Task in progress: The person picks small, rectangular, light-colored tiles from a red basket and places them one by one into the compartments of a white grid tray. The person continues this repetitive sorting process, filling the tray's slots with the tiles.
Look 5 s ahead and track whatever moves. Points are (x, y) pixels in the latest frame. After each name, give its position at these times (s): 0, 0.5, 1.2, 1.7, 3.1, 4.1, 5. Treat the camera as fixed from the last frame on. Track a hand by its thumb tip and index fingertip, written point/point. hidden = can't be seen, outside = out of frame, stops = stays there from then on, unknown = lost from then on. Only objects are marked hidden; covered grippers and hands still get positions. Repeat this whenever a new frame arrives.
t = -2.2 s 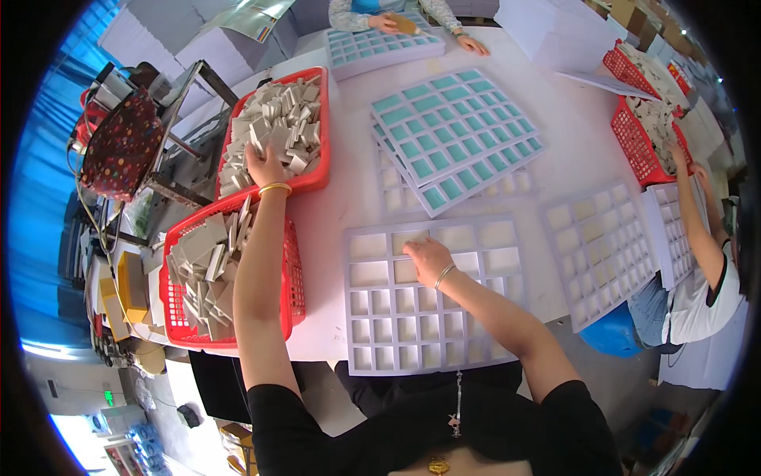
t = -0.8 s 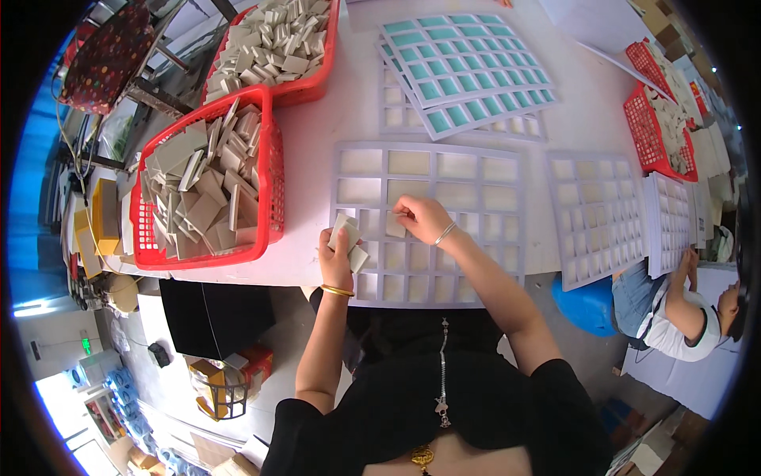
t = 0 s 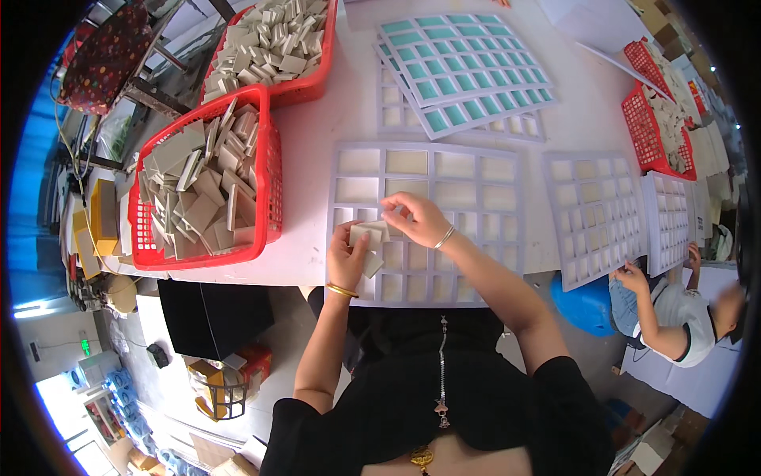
white grid tray: (427, 224) (427, 224) (427, 224) (427, 224) (427, 224) (427, 224) (460, 218)
handful of small cream tiles: (370, 244) (383, 237) (386, 254) (392, 253) hidden (391, 254) hidden
small cream tile: hidden hidden (393, 222) (393, 222) (393, 222) (393, 222) (425, 219)
small cream tile: hidden (410, 217) (421, 225) (416, 223) (418, 223) (418, 223) (453, 219)
small cream tile: hidden hidden hidden hidden (419, 250) (416, 255) (448, 252)
left hand: (364, 234)/(356, 224) (377, 230)/(373, 228) (384, 252)/(384, 243) (392, 274)/(399, 263) (382, 261)/(391, 254) (333, 253)/(323, 236) (357, 254)/(344, 235)
right hand: (387, 221)/(386, 213) (419, 224)/(417, 210) (430, 219)/(428, 212) (423, 223)/(418, 215) (428, 244)/(431, 235) (444, 259)/(440, 240) (553, 246)/(554, 241)

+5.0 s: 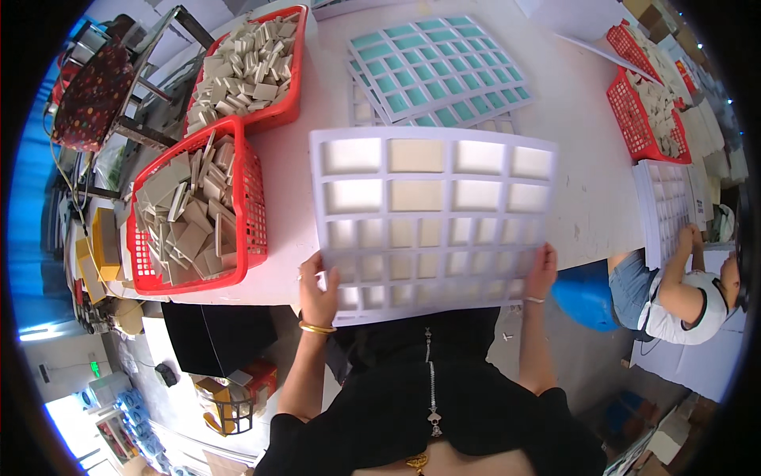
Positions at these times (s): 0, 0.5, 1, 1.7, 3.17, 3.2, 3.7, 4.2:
white grid tray: (438, 228) (582, 222) (583, 234) (583, 234) (583, 234) (583, 234) (583, 234) hidden
large cream rectangular tile: hidden hidden hidden (191, 227) (393, 206) stops
large cream rectangular tile: hidden hidden hidden hidden (427, 167) (424, 162) (387, 176) (385, 178)
left hand: (337, 271)/(324, 254) (485, 257)/(480, 222) (218, 234)/(196, 226) (200, 238)/(192, 238) (376, 220)/(387, 207) (376, 224)/(388, 210) (392, 236)/(400, 222) (388, 231)/(397, 220)
right hand: (542, 248)/(543, 243) (640, 205)/(654, 201) (535, 195)/(546, 172) (481, 214)/(480, 194) (445, 175)/(450, 154) (438, 173)/(442, 152) (399, 175)/(398, 163) (412, 183)/(401, 177)

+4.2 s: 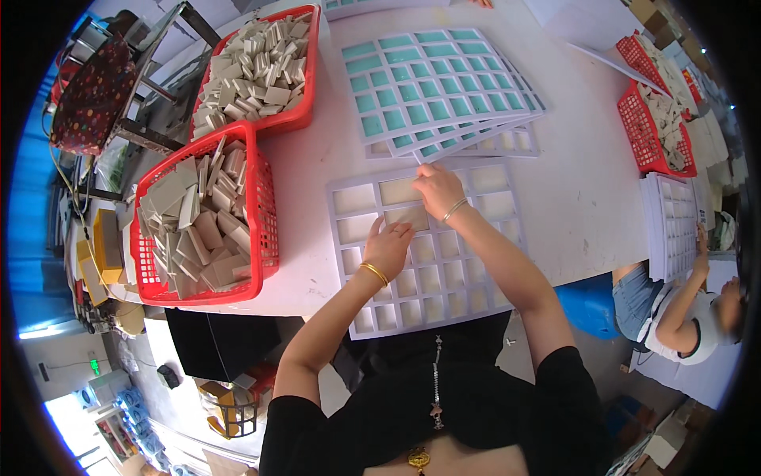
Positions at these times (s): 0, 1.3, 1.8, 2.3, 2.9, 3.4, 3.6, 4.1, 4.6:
handful of small cream tiles: hidden (260, 66) (349, 145) (387, 257) (369, 263) (383, 271) (398, 272) (404, 280) (406, 284)
left hand: (402, 243)/(411, 232) (268, 77)/(263, 64) (331, 140)/(339, 127) (375, 245)/(387, 234) (366, 261)/(364, 249) (387, 265)/(384, 257) (400, 274)/(395, 268) (401, 284)/(401, 281) (324, 218)/(325, 213)
right hand: (426, 194)/(416, 189) (410, 219)/(401, 205) (403, 195)/(400, 185) (405, 239)/(406, 234) (403, 246)/(399, 235) (433, 237)/(433, 232) (428, 241)/(428, 237) (428, 249)/(429, 248) (428, 263)/(424, 259)

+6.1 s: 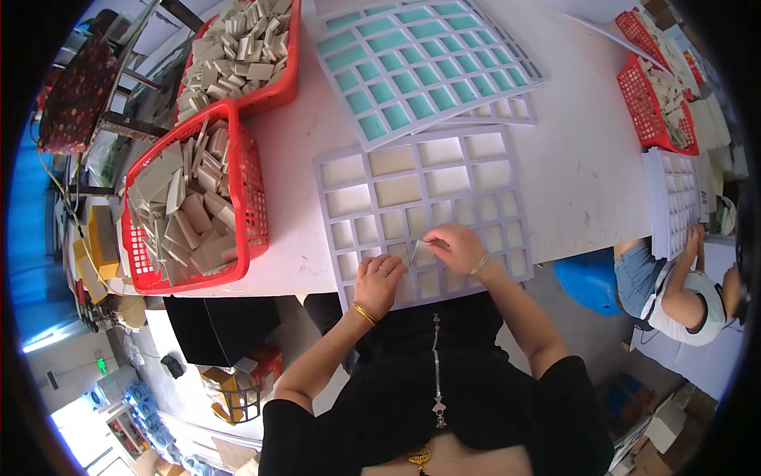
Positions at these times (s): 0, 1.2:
left hand: (394, 275)/(402, 269) (406, 269)/(420, 258)
right hand: (430, 248)/(429, 241) (484, 220)/(483, 206)

